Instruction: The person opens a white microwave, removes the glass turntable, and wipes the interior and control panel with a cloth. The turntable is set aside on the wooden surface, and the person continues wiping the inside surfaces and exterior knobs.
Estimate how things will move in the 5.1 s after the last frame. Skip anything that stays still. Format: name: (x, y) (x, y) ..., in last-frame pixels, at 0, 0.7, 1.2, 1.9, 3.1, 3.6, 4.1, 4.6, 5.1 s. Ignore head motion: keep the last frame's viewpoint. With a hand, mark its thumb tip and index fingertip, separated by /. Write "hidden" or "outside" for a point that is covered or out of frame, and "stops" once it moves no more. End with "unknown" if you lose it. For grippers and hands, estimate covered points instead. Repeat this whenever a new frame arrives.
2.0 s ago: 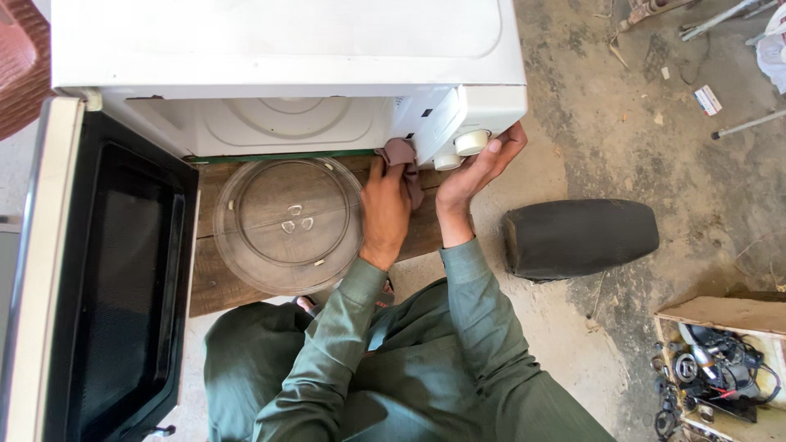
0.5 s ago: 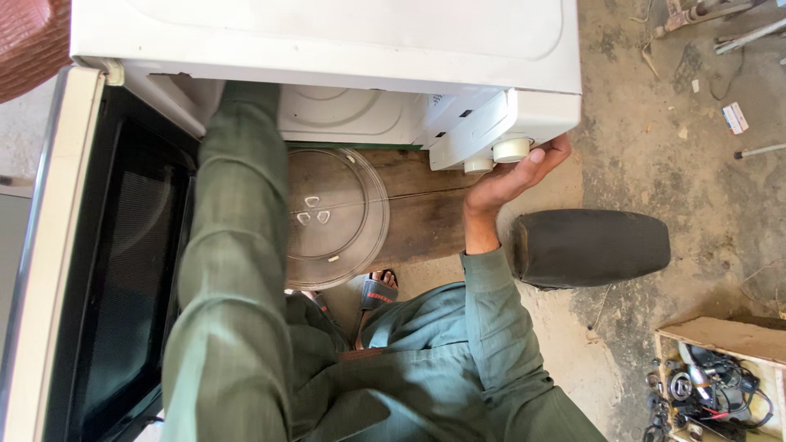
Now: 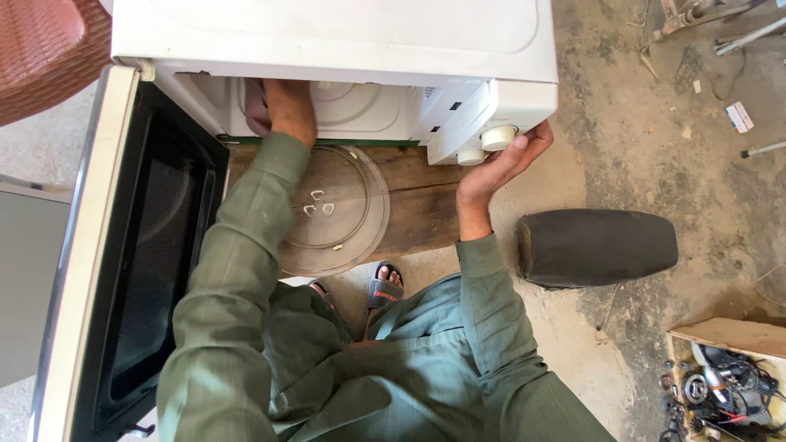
mauve cleaning cloth: (257, 108) (394, 105) hidden hidden (344, 172) (378, 109) (292, 119) (274, 114) (253, 109)
left hand: (290, 105)/(285, 100) (386, 115)/(390, 94) (402, 86)/(395, 83) (399, 66)/(387, 62) (318, 133)/(356, 132) (314, 151)/(311, 155) (310, 149)/(307, 151) (307, 144)/(306, 152) (306, 156)/(305, 152)
right hand: (520, 139)/(535, 111) (520, 141)/(535, 113) (523, 143)/(533, 115) (524, 143)/(533, 116) (338, 197)/(347, 158) (393, 135)/(374, 95) (302, 128)/(281, 97) (290, 97)/(301, 86) (257, 107)/(251, 108)

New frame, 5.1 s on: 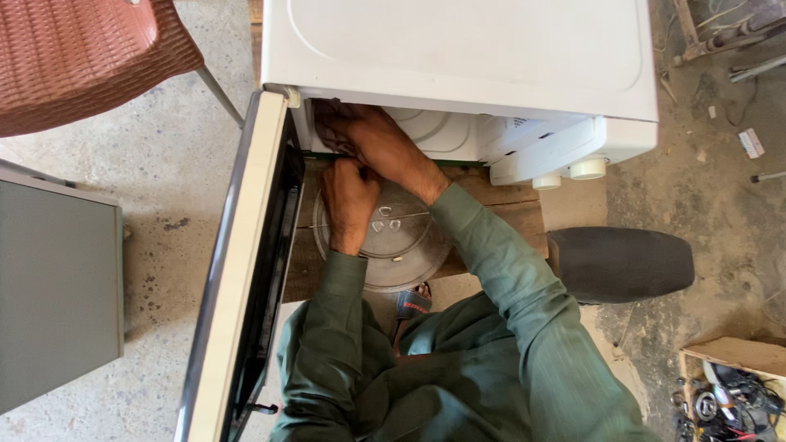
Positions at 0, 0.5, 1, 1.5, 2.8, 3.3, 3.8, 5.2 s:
mauve cleaning cloth: (329, 125) (441, 125) (385, 118) (330, 112) (482, 142) (459, 184) (585, 101) (445, 27)
right hand: (336, 124)/(324, 123) (432, 148)/(424, 129) (420, 81)/(431, 69) (331, 112)/(333, 102) (516, 126)/(489, 101) (484, 171)/(463, 158) (587, 109)/(610, 73) (423, 34)/outside

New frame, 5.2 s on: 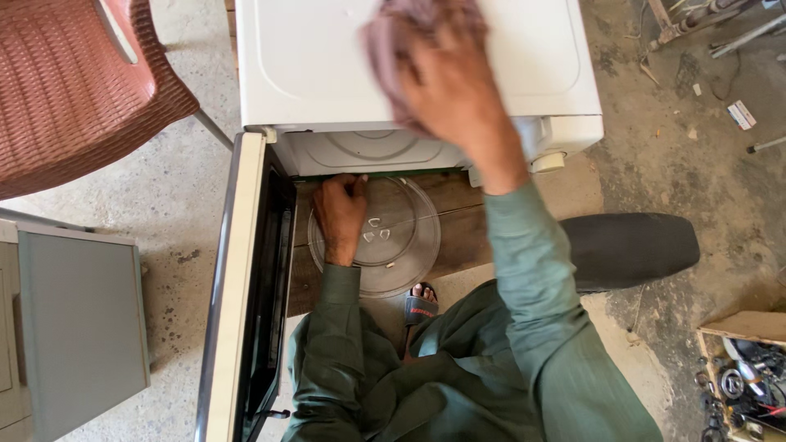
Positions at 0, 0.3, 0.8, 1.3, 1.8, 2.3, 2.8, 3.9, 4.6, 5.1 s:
mauve cleaning cloth: (405, 49) (540, 73) (540, 138) (471, 179) (541, 139) (524, 140) (469, 186) (503, 131) (388, 140) (346, 208)
left hand: (365, 175)/(358, 183) (365, 175)/(357, 183) (365, 174)/(357, 183) (365, 175)/(359, 184) (365, 174)/(357, 183) (366, 173)/(359, 185) (368, 174)/(359, 184) (368, 174)/(362, 183) (365, 180)/(357, 174) (365, 165)/(355, 161)
right hand: (384, 59)/(388, 27) (540, 76)/(556, 45) (506, 158)/(522, 135) (457, 208)/(461, 185) (548, 152)/(564, 129) (485, 164)/(504, 133) (452, 210)/(458, 182) (476, 155)/(496, 141) (406, 133)/(416, 125) (364, 189)/(350, 183)

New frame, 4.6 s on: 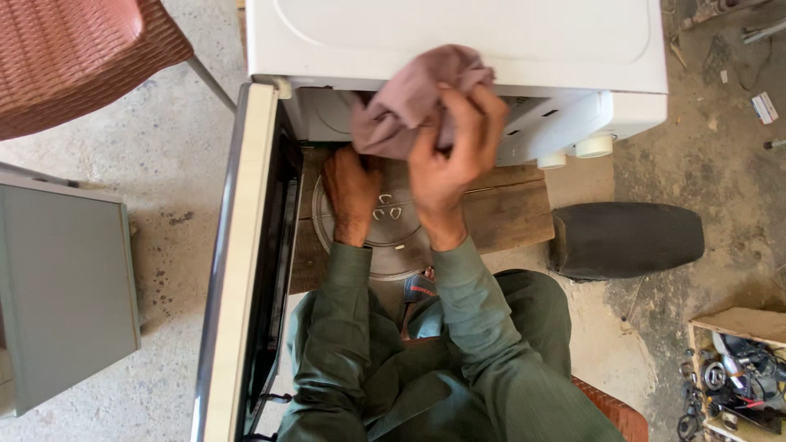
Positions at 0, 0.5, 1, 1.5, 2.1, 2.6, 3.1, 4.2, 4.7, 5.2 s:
mauve cleaning cloth: (411, 103) (361, 179) (502, 122) (404, 122) (323, 108) (476, 131) (402, 126) (479, 152) (493, 182) (595, 128)
left hand: (374, 150)/(366, 142) (377, 133)/(366, 127) (380, 144)/(374, 156) (376, 155)/(370, 148) (366, 119)/(345, 99) (379, 146)/(373, 157) (381, 150)/(374, 153) (384, 146)/(374, 152) (484, 166)/(492, 140) (589, 127)/(592, 105)
right hand: (433, 98)/(446, 88) (382, 158)/(368, 150) (532, 104)/(548, 93) (427, 107)/(438, 93) (319, 107)/(320, 86) (504, 104)/(515, 95) (422, 101)/(434, 90) (494, 124)/(509, 116) (515, 168)/(509, 149) (593, 146)/(585, 125)

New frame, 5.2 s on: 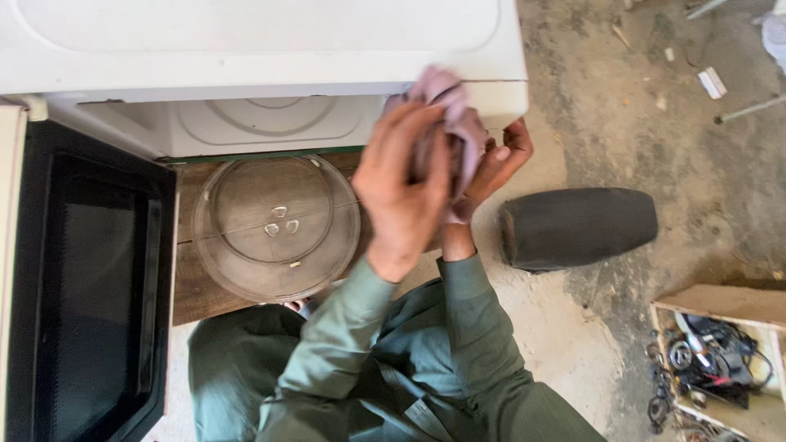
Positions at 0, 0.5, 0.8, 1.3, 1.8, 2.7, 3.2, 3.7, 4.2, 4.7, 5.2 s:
mauve cleaning cloth: (450, 129) (427, 131) (435, 132) (434, 138) (449, 122) (424, 165) (435, 117) (423, 147) (415, 139) (440, 119) (411, 167)
left hand: (447, 127)/(437, 101) (411, 152)/(424, 119) (430, 145)/(435, 118) (436, 142)/(434, 116) (437, 126)/(443, 98) (410, 157)/(416, 135) (424, 123)/(432, 104) (407, 139)/(413, 117) (419, 128)/(414, 118) (433, 115)/(433, 100) (402, 149)/(401, 131)
right hand: (490, 145)/(491, 120) (509, 138)/(495, 114) (516, 135)/(503, 113) (518, 136)/(501, 113) (515, 134)/(498, 112) (515, 136)/(501, 114) (511, 133)/(498, 111) stops

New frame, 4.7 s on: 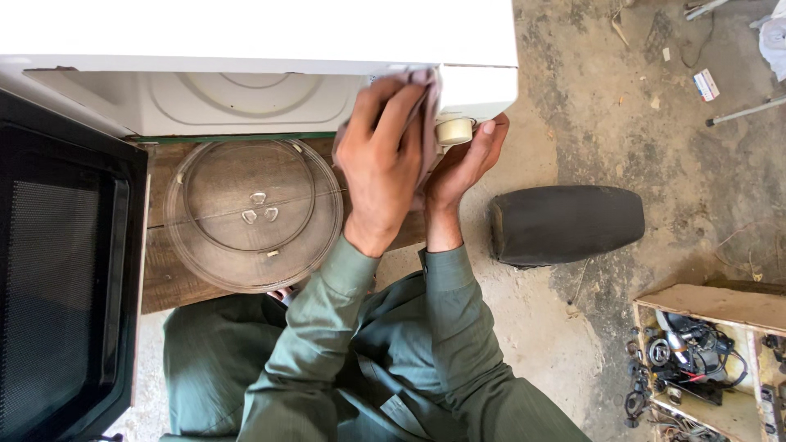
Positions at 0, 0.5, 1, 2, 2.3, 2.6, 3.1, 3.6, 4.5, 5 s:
mauve cleaning cloth: (420, 113) (393, 164) (400, 172) (397, 172) (397, 173) (408, 176) (419, 149) (418, 169) (357, 136) (352, 159)
left hand: (412, 109)/(412, 93) (384, 144)/(382, 126) (391, 155)/(393, 131) (382, 150)/(388, 133) (385, 151)/(387, 132) (396, 152)/(397, 135) (400, 132)/(405, 111) (399, 152)/(407, 132) (396, 130)/(393, 116) (388, 156)/(378, 135)

